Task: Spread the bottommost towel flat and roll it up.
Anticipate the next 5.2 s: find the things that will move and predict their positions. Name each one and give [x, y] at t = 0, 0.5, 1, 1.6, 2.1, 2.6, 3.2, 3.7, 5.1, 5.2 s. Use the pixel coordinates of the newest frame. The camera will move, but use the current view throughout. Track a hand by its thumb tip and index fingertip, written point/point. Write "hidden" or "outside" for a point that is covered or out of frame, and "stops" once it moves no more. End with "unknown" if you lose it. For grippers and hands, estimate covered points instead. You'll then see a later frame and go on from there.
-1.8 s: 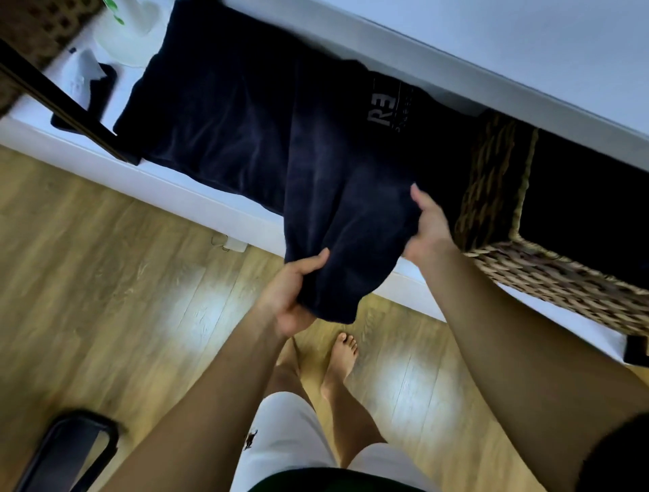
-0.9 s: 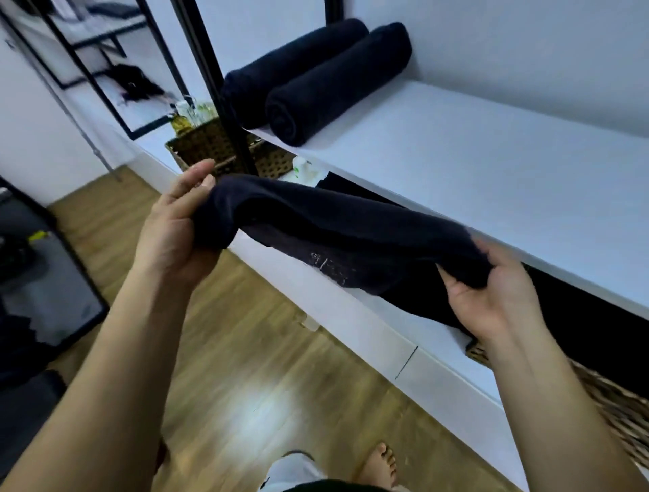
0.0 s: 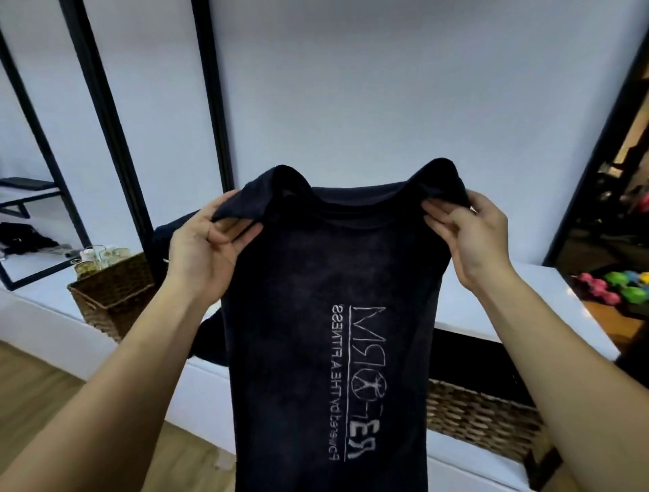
navy towel with white logo: [333, 355] [391, 325] [375, 304] [372, 303] [361, 305] [363, 300] [370, 295] [370, 292] [347, 278] [348, 279]
left hand: [240, 239]/[248, 193] [343, 261]/[337, 244] [358, 264]/[351, 255] [358, 252]/[355, 244] [343, 249]/[340, 244] [319, 242]/[305, 236] [303, 236]/[287, 232] [364, 244]/[360, 235] [270, 245]/[258, 238] [282, 246]/[271, 236]
right hand: [448, 220]/[446, 190] [407, 272]/[415, 254] [348, 247]/[343, 230] [420, 277]/[428, 282] [481, 306]/[494, 308] [451, 250]/[455, 247] [508, 258]/[520, 247] [435, 250]/[445, 246] [436, 278]/[444, 268] [429, 275]/[433, 264]

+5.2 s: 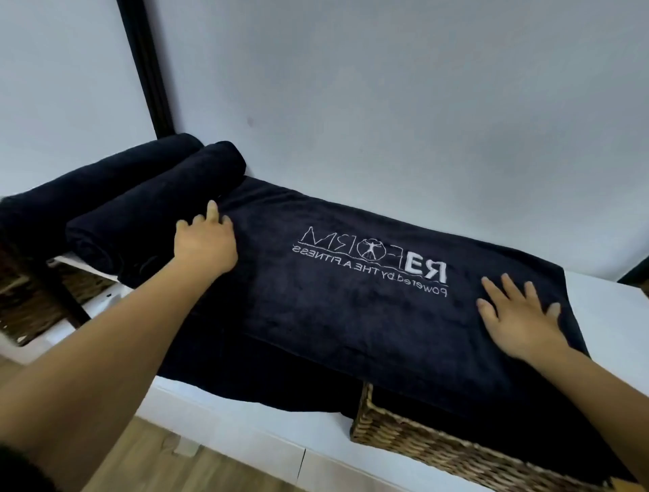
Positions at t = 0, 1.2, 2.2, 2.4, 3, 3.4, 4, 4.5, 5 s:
navy towel with white logo: [355, 296] [397, 301] [398, 305] [399, 303] [395, 308] [393, 305] [392, 304] [395, 300] [387, 301]
left hand: [250, 237]/[231, 215] [561, 402]/[539, 395] [545, 365]/[536, 408] [538, 370]/[517, 416] [533, 388]/[546, 438] [552, 382]/[561, 408] [544, 396]/[545, 403] [503, 345]/[518, 313] [525, 341]/[484, 347]
right hand: [481, 300]/[481, 277] [544, 285]/[514, 277] [492, 247]/[505, 253] [490, 247]/[498, 254] [488, 249]/[496, 253] [494, 249]/[501, 249] [514, 267]/[500, 263] [483, 256]/[483, 260] [476, 253]/[481, 241]

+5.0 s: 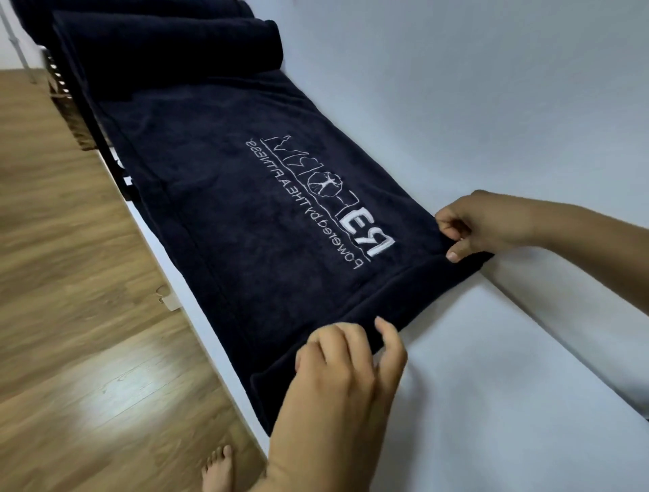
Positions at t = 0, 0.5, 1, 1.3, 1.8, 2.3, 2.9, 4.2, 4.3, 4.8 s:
navy towel with white logo: [274, 228] [277, 227] [271, 201] [271, 204] [272, 210] [278, 210] [283, 226] [289, 227] [287, 222] [282, 213]
left hand: [347, 346]/[338, 339] [315, 349]/[303, 338] [331, 311]/[327, 303] [320, 295]/[325, 260] [317, 289]/[303, 290] [312, 278]/[293, 261] [333, 305]/[323, 289] [332, 319]/[300, 289] [344, 314]/[303, 266] [301, 268]/[288, 260]
right hand: [451, 258]/[461, 243] [437, 290]/[426, 258] [420, 271]/[401, 256] [406, 240]/[395, 237] [402, 245]/[391, 232] [378, 265]/[372, 224] [406, 255]/[378, 235] [372, 257]/[370, 237] [366, 246]/[366, 234] [359, 245]/[359, 212]

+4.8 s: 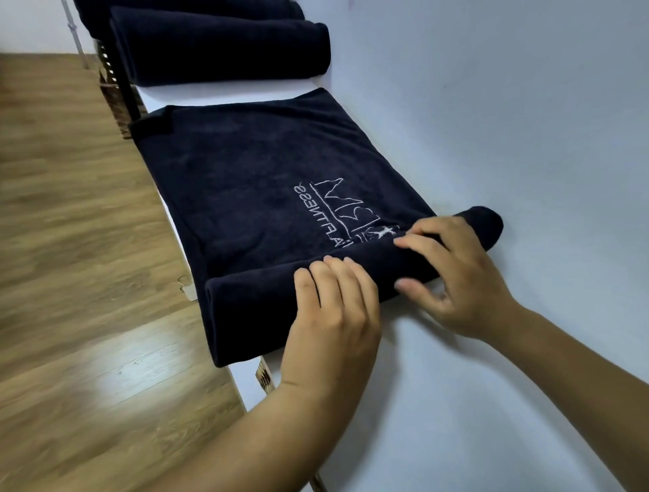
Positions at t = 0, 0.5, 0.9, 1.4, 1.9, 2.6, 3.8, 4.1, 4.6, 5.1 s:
navy towel with white logo: [319, 233] [311, 242] [305, 236] [301, 227] [312, 211] [313, 206] [296, 201] [303, 201] [315, 226] [317, 212]
left hand: [335, 298]/[320, 283] [327, 305]/[332, 283] [335, 321]/[319, 289] [337, 290]/[330, 261] [303, 262]/[293, 248] [331, 274]/[309, 223] [339, 260]/[299, 200] [338, 253]/[301, 189] [318, 278]/[280, 200] [335, 249]/[285, 202]
right hand: [397, 276]/[400, 239] [414, 286]/[387, 255] [406, 275]/[389, 241] [409, 267]/[383, 233] [390, 260]/[381, 205] [387, 247]/[355, 215] [376, 248]/[357, 187] [374, 252]/[356, 199] [387, 237]/[352, 225] [328, 260]/[344, 190]

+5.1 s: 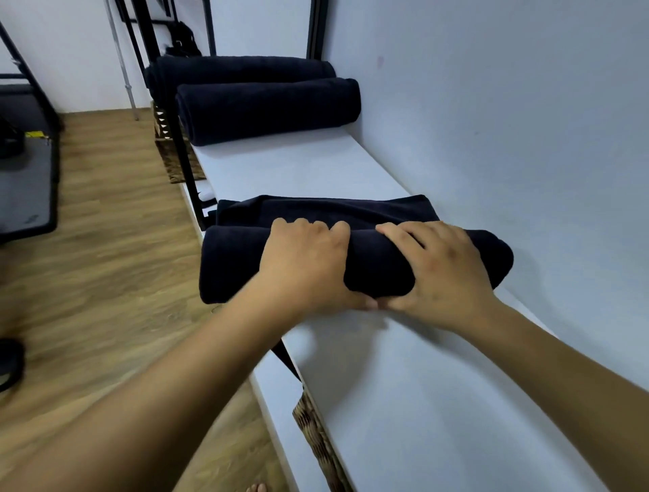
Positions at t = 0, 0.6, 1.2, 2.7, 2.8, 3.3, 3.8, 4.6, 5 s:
navy towel with white logo: [360, 259] [360, 256] [366, 267] [398, 300] [384, 307] [364, 298] [288, 257] [171, 98] [156, 39]
left hand: [381, 297]/[331, 251] [368, 267]/[333, 224] [349, 297]/[333, 244] [355, 271]/[372, 219] [347, 267]/[357, 219] [371, 242]/[354, 255] [308, 236]/[293, 193] [126, 184]/[137, 49] [117, 90]/outside
right hand: [371, 305]/[383, 236] [369, 300]/[372, 236] [385, 286]/[385, 261] [366, 268]/[387, 260] [353, 262]/[387, 262] [370, 229]/[365, 257] [327, 214]/[279, 216] [216, 59]/[234, 96] [207, 2]/[239, 39]

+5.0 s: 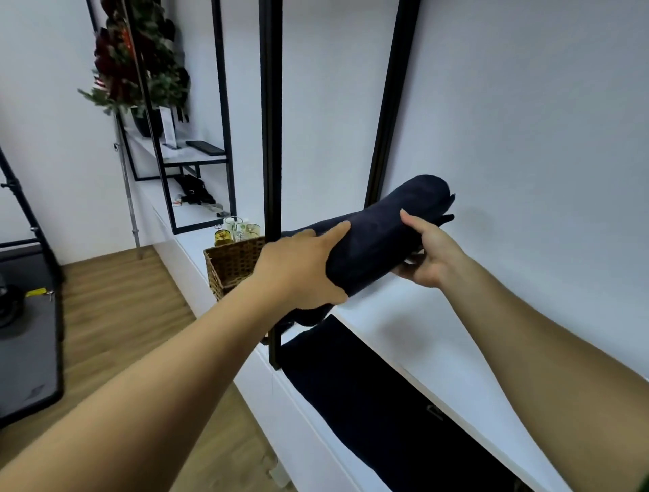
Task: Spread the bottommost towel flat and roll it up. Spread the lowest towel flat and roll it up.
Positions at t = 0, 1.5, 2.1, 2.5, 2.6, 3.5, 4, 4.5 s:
navy towel with white logo: [365, 243] [370, 215] [353, 219] [353, 219] [353, 219] hidden hidden hidden
navy towel with white logo: [390, 421] [390, 421] [390, 421] [390, 421] [390, 421] [374, 416] [381, 422] [372, 426]
left hand: [348, 287]/[349, 211] [367, 227]/[359, 196] [384, 297]/[378, 288] [344, 408]/[338, 372] [336, 448]/[329, 411] outside outside outside
right hand: [395, 213]/[398, 226] [385, 214]/[383, 201] [372, 301]/[372, 277] [354, 403]/[351, 376] [351, 470]/[350, 438] outside outside outside/[461, 489]

